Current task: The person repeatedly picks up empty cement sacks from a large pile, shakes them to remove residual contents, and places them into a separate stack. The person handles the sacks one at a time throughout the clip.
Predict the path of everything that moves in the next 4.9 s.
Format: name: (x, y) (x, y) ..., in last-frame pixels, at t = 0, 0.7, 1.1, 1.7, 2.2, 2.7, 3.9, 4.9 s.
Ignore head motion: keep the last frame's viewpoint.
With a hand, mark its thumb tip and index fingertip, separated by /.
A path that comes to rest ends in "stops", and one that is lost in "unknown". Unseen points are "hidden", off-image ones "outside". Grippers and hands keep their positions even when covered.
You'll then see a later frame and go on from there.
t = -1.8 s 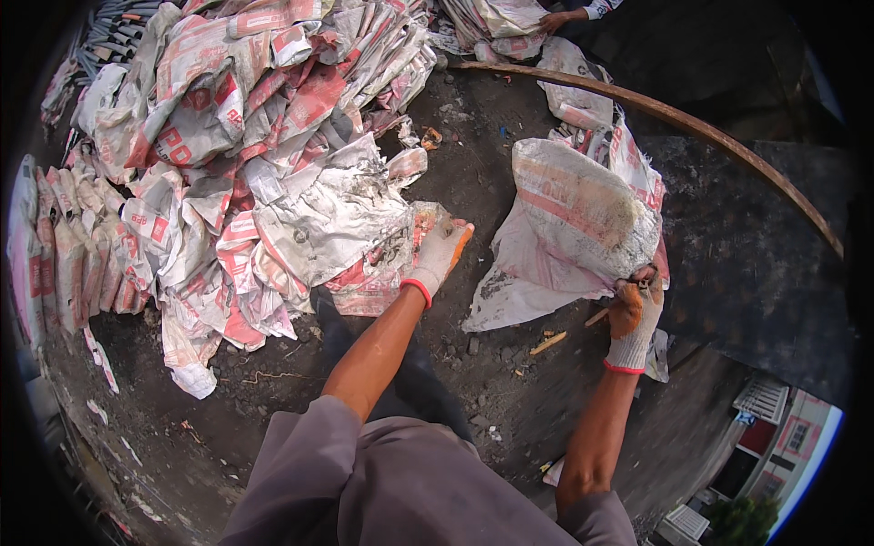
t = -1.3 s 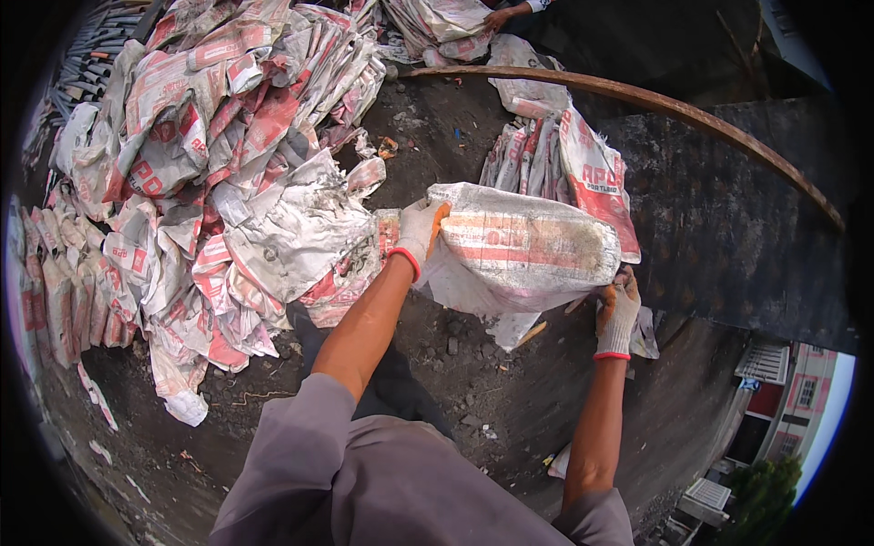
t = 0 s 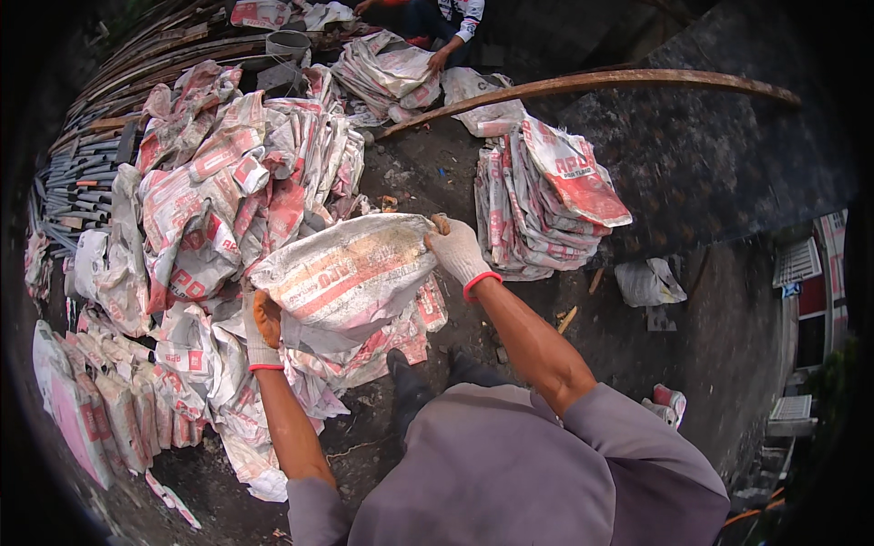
white cement sack with faded red stripes: (348, 280) (522, 142) (643, 146) (652, 183) (575, 174) (574, 164) (571, 180) (570, 183)
left hand: (260, 295)/(257, 278) (444, 114)/(429, 87) (629, 105)/(619, 73) (625, 133)/(619, 118) (548, 137)/(539, 134) (541, 130)/(540, 131) (520, 121)/(520, 117) (559, 159)/(560, 149)
right hand: (429, 237)/(430, 229) (639, 151)/(642, 146) (733, 176)/(738, 177) (734, 157)/(734, 156) (632, 163)/(643, 170) (564, 207)/(584, 207) (621, 237)/(624, 247) (565, 205)/(571, 218)

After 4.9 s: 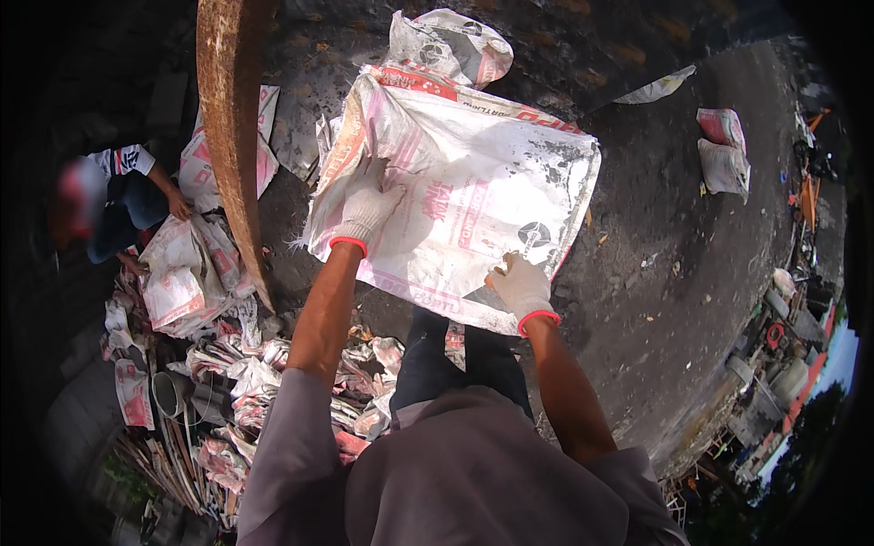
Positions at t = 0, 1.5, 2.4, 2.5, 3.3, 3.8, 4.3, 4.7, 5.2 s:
white cement sack with faded red stripes: (457, 198) (454, 193) (437, 192) stops
left hand: (401, 191)/(376, 159) (391, 298)/(378, 286) (435, 415)/(433, 413) (439, 421)/(441, 417) (536, 426)/(544, 415) (554, 460)/(550, 461) (599, 435)/(602, 431) (502, 456)/(500, 454) (455, 457)/(444, 461)
right hand: (496, 274)/(515, 252) (526, 286)/(551, 256) (600, 319)/(606, 307) (602, 321)/(605, 311) (592, 320)/(592, 313) (553, 308)/(556, 299) (475, 404)/(481, 400) (520, 405)/(522, 399) (446, 448)/(431, 436)

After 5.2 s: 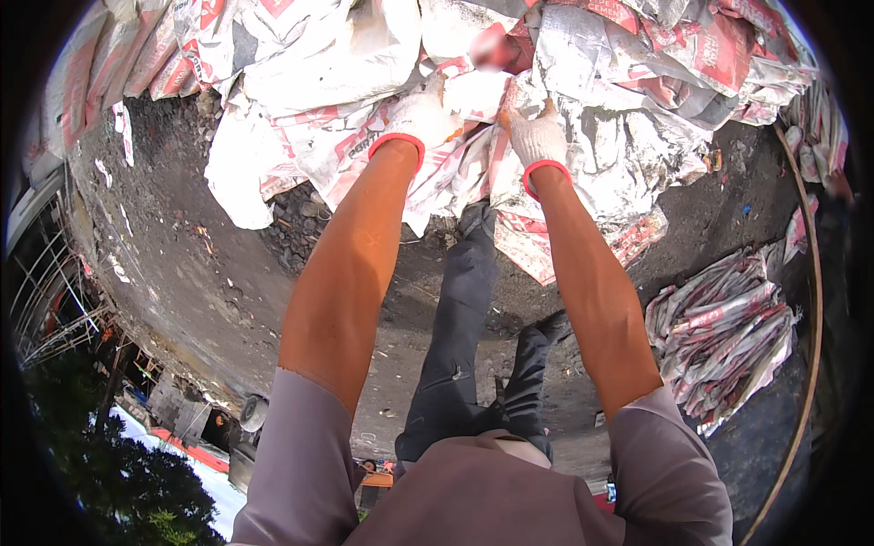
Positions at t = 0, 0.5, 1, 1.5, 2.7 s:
crumpled white and red cement sack: (444, 143) (459, 147) (423, 163) (793, 365) (738, 419)
dirty white cement sack with red band: (587, 164) (597, 168) (608, 198) (717, 264) (642, 317)
left hand: (457, 118)/(434, 68) (479, 163)/(463, 160) (402, 208)/(384, 183) (719, 489)/(751, 472) (698, 437)/(712, 417)
right hand: (505, 116)/(553, 105) (543, 139)/(564, 133) (705, 213)/(712, 197) (823, 366)/(821, 344) (707, 356)/(700, 339)

